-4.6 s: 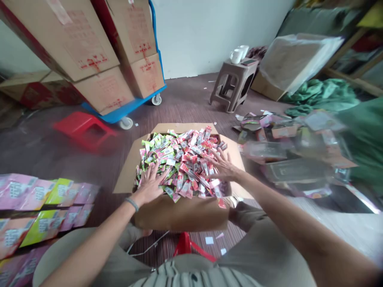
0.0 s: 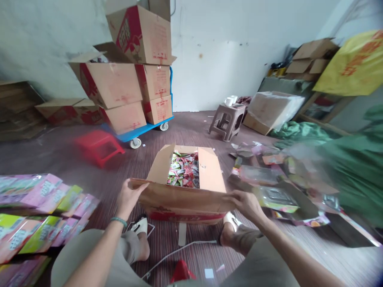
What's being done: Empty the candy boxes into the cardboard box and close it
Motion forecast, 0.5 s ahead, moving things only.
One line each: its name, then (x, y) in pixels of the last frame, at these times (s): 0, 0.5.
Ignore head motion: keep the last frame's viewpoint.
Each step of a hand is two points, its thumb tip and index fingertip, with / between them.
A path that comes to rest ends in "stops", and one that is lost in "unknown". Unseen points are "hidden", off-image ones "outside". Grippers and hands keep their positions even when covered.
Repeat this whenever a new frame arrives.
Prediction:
right hand: (226, 196)/(229, 196) (222, 170)/(221, 180)

